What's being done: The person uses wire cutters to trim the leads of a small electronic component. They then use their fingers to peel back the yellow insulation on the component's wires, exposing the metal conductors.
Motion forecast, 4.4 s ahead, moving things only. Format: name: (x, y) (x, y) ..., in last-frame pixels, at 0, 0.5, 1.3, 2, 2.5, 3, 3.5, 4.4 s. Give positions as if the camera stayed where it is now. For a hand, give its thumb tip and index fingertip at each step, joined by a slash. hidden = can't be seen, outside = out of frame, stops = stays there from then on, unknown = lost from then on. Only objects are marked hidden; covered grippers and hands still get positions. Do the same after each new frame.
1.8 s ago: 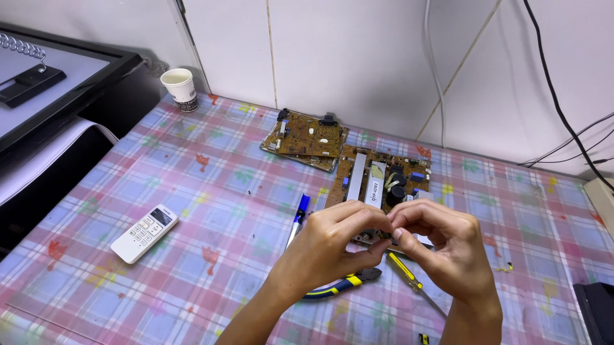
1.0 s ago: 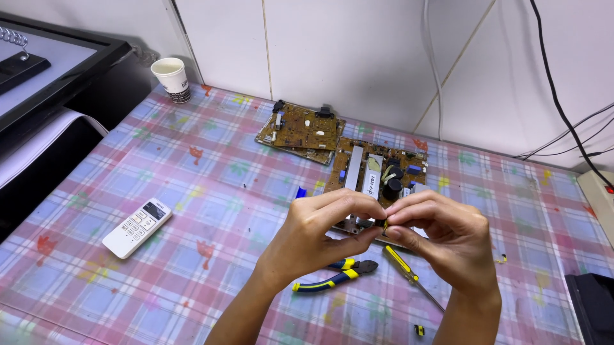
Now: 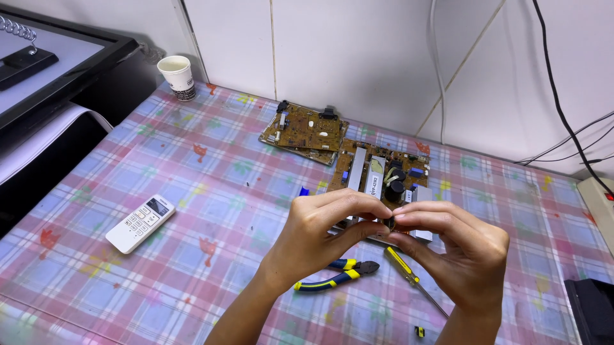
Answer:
left hand: (384, 222)/(385, 216) (383, 222)/(382, 218) (379, 223)/(389, 216) (381, 218)/(392, 212) (376, 219)/(391, 212) (380, 221)/(389, 213) (372, 215)/(385, 211) (376, 203)/(389, 195)
right hand: (386, 236)/(400, 224) (392, 236)/(399, 222) (397, 220)/(389, 218) (396, 233)/(404, 220) (393, 219)/(402, 213) (396, 223)/(400, 214) (392, 216)/(397, 213) (391, 200)/(389, 201)

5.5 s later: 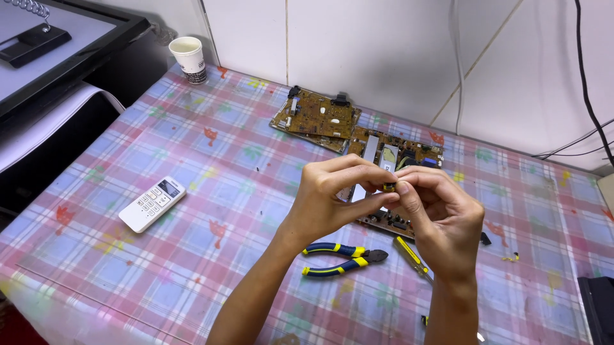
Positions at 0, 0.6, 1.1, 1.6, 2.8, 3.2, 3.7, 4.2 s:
small black and yellow electronic component: (389, 188) (400, 182) (398, 192) (399, 202) (391, 201) (384, 191) (389, 172) (388, 175)
left hand: (393, 193)/(392, 180) (408, 197)/(400, 175) (396, 199)/(400, 184) (398, 212)/(402, 196) (391, 214)/(394, 194) (384, 196)/(388, 190) (388, 180)/(390, 160) (391, 189)/(388, 169)
right hand: (399, 183)/(397, 183) (412, 182)/(409, 183) (408, 190)/(402, 189) (415, 183)/(410, 182) (405, 201)/(401, 199) (393, 187)/(390, 193) (401, 168)/(398, 170) (396, 179)/(398, 181)

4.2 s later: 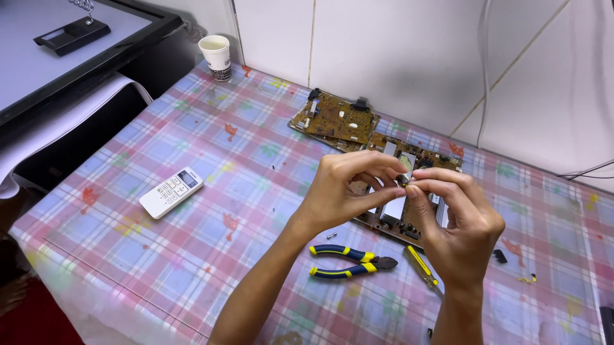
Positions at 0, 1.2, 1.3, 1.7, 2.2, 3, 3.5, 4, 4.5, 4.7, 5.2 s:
small black and yellow electronic component: (404, 179) (406, 182) (406, 182) (408, 185) (406, 195) (407, 180) (411, 182) (414, 186) (412, 178) (411, 176) (412, 181)
left hand: (406, 193)/(404, 173) (403, 196)/(401, 171) (401, 195)/(401, 171) (407, 196)/(407, 178) (404, 206)/(403, 188) (409, 185)/(408, 171) (402, 184)/(410, 171) (407, 187)/(415, 183) (414, 191)/(414, 170) (413, 184)/(409, 168) (410, 191)/(411, 172)
right hand: (411, 184)/(413, 186) (425, 191)/(419, 186) (418, 194)/(421, 180) (418, 190)/(419, 187) (421, 199)/(417, 194) (419, 182)/(420, 178) (440, 182)/(420, 179) (432, 183)/(425, 186) (428, 177)/(429, 180) (425, 178)/(430, 183) (428, 187)/(431, 195)

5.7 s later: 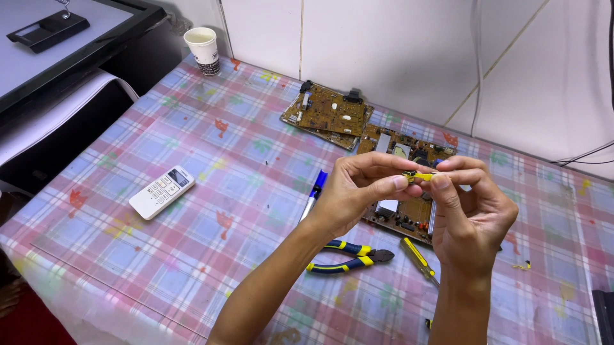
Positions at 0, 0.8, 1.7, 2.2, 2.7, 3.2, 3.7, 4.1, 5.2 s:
small black and yellow electronic component: (412, 176) (411, 178) (407, 173) (415, 186) (422, 191) (416, 176) (413, 178) (412, 179) (425, 180)
left hand: (405, 183)/(415, 169) (404, 181)/(413, 172) (400, 177)/(409, 161) (408, 192)/(413, 177) (415, 198)/(418, 185) (410, 182)/(406, 175) (406, 183)/(411, 170) (405, 182)/(412, 170) (422, 186)/(420, 178)
right hand: (437, 177)/(439, 184) (438, 181)/(439, 181) (439, 173)/(440, 169) (455, 184)/(456, 173) (431, 192)/(440, 193) (425, 179)/(426, 179) (424, 182)/(428, 176) (422, 182)/(432, 172) (430, 185)/(432, 177)

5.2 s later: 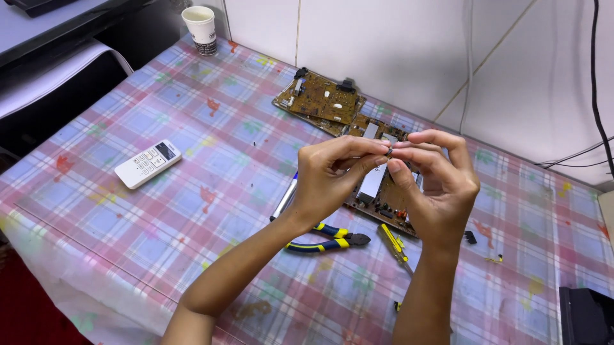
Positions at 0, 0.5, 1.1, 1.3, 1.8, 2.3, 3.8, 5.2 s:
small black and yellow electronic component: (389, 153) (395, 164) (393, 185) (392, 182) (390, 163) (387, 163) (378, 161) (355, 153)
left hand: (385, 159)/(384, 151) (387, 168)/(389, 164) (381, 186)/(385, 194) (377, 185)/(382, 189) (374, 165)/(378, 158) (378, 177)/(379, 157) (363, 167)/(369, 162) (345, 157)/(352, 150)
right hand: (393, 159)/(396, 152) (398, 168)/(400, 166) (396, 183)/(395, 191) (395, 181)/(392, 190) (403, 164)/(396, 172) (403, 164)/(389, 170) (392, 157)/(390, 154) (380, 169)/(377, 170)

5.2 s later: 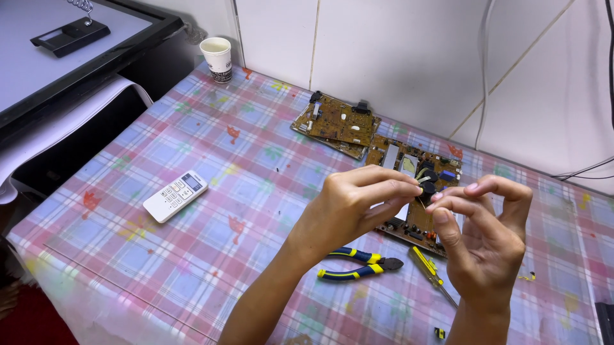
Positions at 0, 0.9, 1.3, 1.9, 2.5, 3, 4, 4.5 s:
small black and yellow electronic component: (418, 195) (395, 168) (406, 174) (408, 181) (407, 200) (414, 200) (408, 173) (407, 196)
left hand: (408, 198)/(416, 192) (390, 171)/(396, 166) (399, 178)/(406, 171) (402, 185)/(408, 179) (397, 204)/(406, 202) (403, 205)/(413, 205) (400, 175)/(409, 173) (398, 198)/(409, 198)
right hand: (442, 208)/(436, 208) (431, 176)/(438, 171) (405, 183)/(405, 176) (409, 186)/(411, 178) (412, 187)/(413, 185) (423, 185)/(425, 185) (410, 181)/(409, 169) (411, 184)/(408, 185)

